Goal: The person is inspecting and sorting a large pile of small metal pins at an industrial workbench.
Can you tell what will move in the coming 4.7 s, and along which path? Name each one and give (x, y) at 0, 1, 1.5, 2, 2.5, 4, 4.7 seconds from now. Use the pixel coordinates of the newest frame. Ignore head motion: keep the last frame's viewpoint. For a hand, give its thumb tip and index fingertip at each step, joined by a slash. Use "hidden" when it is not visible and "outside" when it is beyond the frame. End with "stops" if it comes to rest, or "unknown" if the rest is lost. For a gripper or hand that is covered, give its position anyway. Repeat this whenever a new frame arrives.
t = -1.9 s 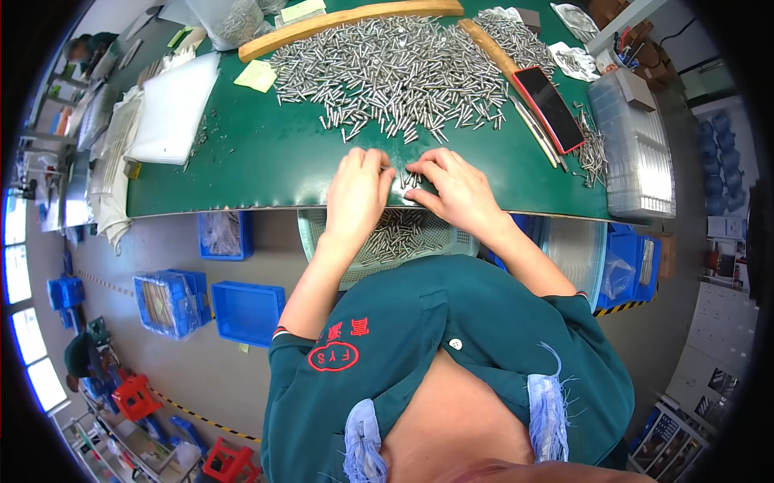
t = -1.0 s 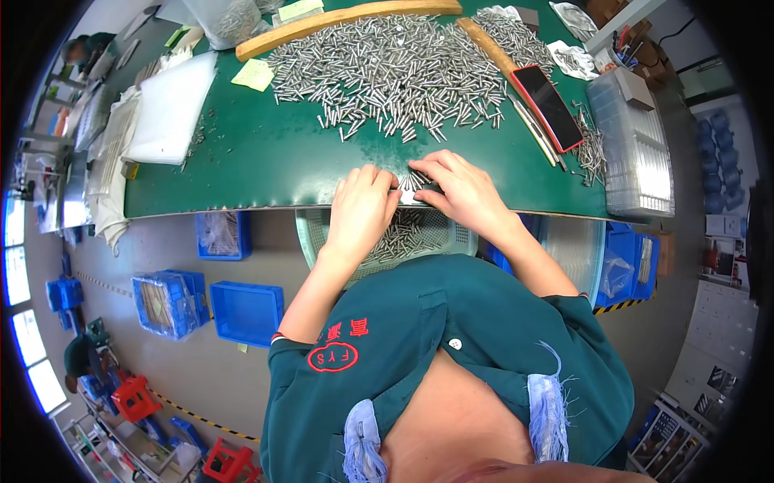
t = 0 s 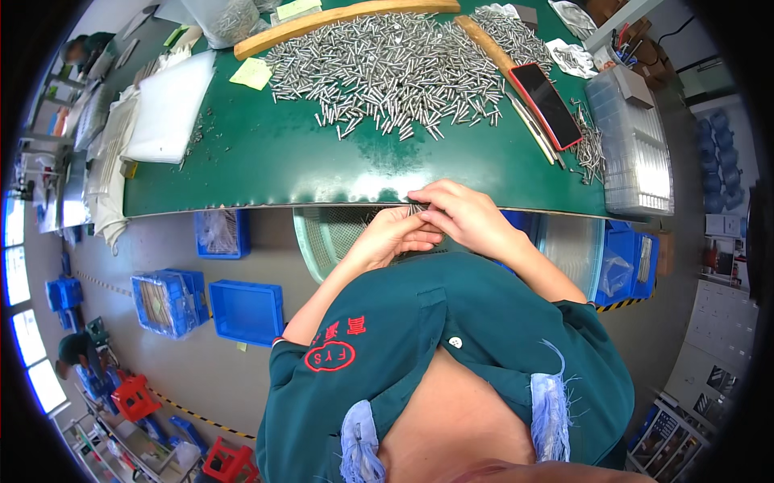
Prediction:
bunch of small metal pins: (417, 208) (411, 210) (417, 214) (409, 228) hidden hidden hidden
bunch of small metal pins: hidden hidden hidden hidden (399, 129) (394, 175) (397, 181)
left hand: (422, 212)/(434, 218) (420, 217)/(425, 226) (419, 234)/(425, 230) (348, 174)/(351, 166) (388, 138)/(392, 126) (380, 175)/(378, 165) (377, 189)/(379, 181)
right hand: (428, 217)/(414, 196) (427, 212)/(407, 194) (417, 201)/(409, 207) (411, 214)/(403, 220) (422, 152)/(411, 137) (407, 192)/(407, 183) (399, 192)/(398, 172)

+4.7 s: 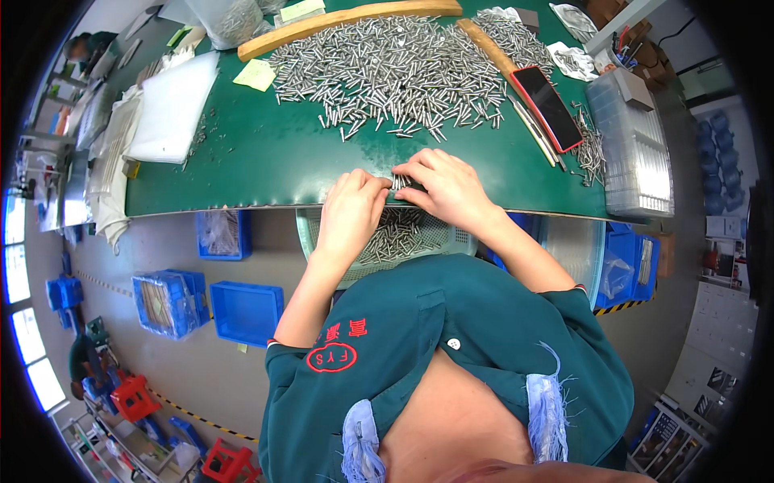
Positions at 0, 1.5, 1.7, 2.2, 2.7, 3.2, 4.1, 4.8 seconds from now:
bunch of small metal pins: (400, 182) (407, 215) (405, 215) (421, 203) hidden hidden hidden hidden
bunch of small metal pins: hidden hidden hidden hidden hidden (404, 165) (393, 153) (394, 178)
left hand: (381, 191)/(382, 182) (414, 219)/(417, 226) (412, 220)/(415, 224) (376, 204)/(379, 200) (383, 148)/(378, 138) (395, 169)/(397, 157) (378, 152)/(380, 145) (381, 176)/(386, 170)
right hand: (402, 194)/(402, 174) (417, 222)/(403, 188) (414, 217)/(399, 188) (421, 189)/(403, 185) (424, 158)/(423, 143) (421, 171)/(415, 157) (416, 164)/(413, 156) (408, 183)/(408, 170)

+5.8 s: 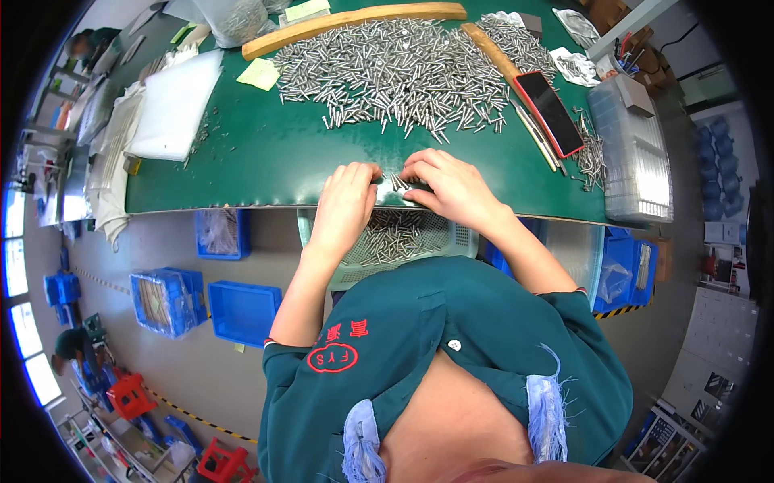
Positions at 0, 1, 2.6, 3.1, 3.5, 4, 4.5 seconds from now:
bunch of small metal pins: (398, 184) (404, 181) (416, 208) (410, 203) (410, 203) (372, 192) (390, 202)
left hand: (375, 188)/(376, 173) (392, 193)/(390, 178) (419, 211)/(432, 216) (407, 204)/(423, 209) (408, 206)/(423, 208) (376, 193)/(393, 194) (398, 204)/(411, 206)
right hand: (408, 196)/(410, 178) (412, 193)/(410, 172) (429, 211)/(409, 189) (428, 206)/(414, 167) (427, 207)/(412, 171) (424, 192)/(410, 189) (403, 203)/(398, 190)

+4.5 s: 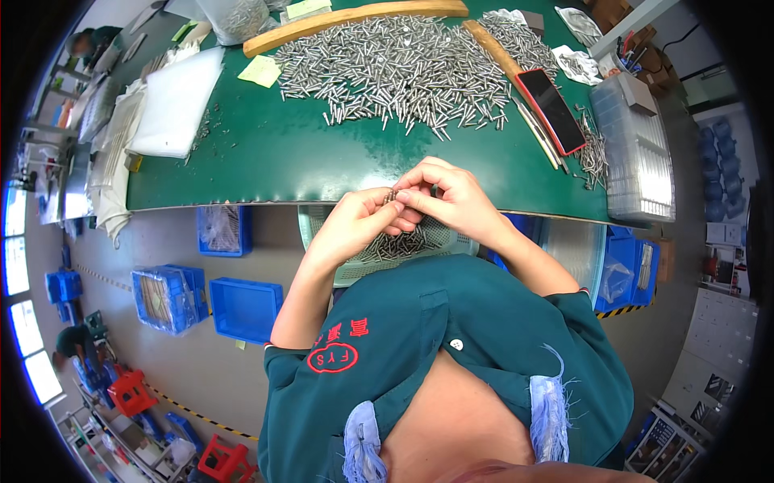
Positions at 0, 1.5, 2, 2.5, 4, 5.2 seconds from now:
bunch of small metal pins: (391, 198) (398, 202) (414, 202) hidden hidden hidden
bunch of small metal pins: hidden hidden hidden hidden (406, 153) (420, 167)
left hand: (398, 201)/(412, 203) (407, 204)/(410, 196) (373, 203)/(377, 175) (388, 141)/(385, 123) (394, 166)/(401, 153) (404, 181)/(405, 168)
right hand: (403, 199)/(399, 187) (407, 201)/(404, 189) (420, 191)/(412, 197) (456, 148)/(460, 138) (423, 160)/(424, 151) (425, 183)/(426, 156)

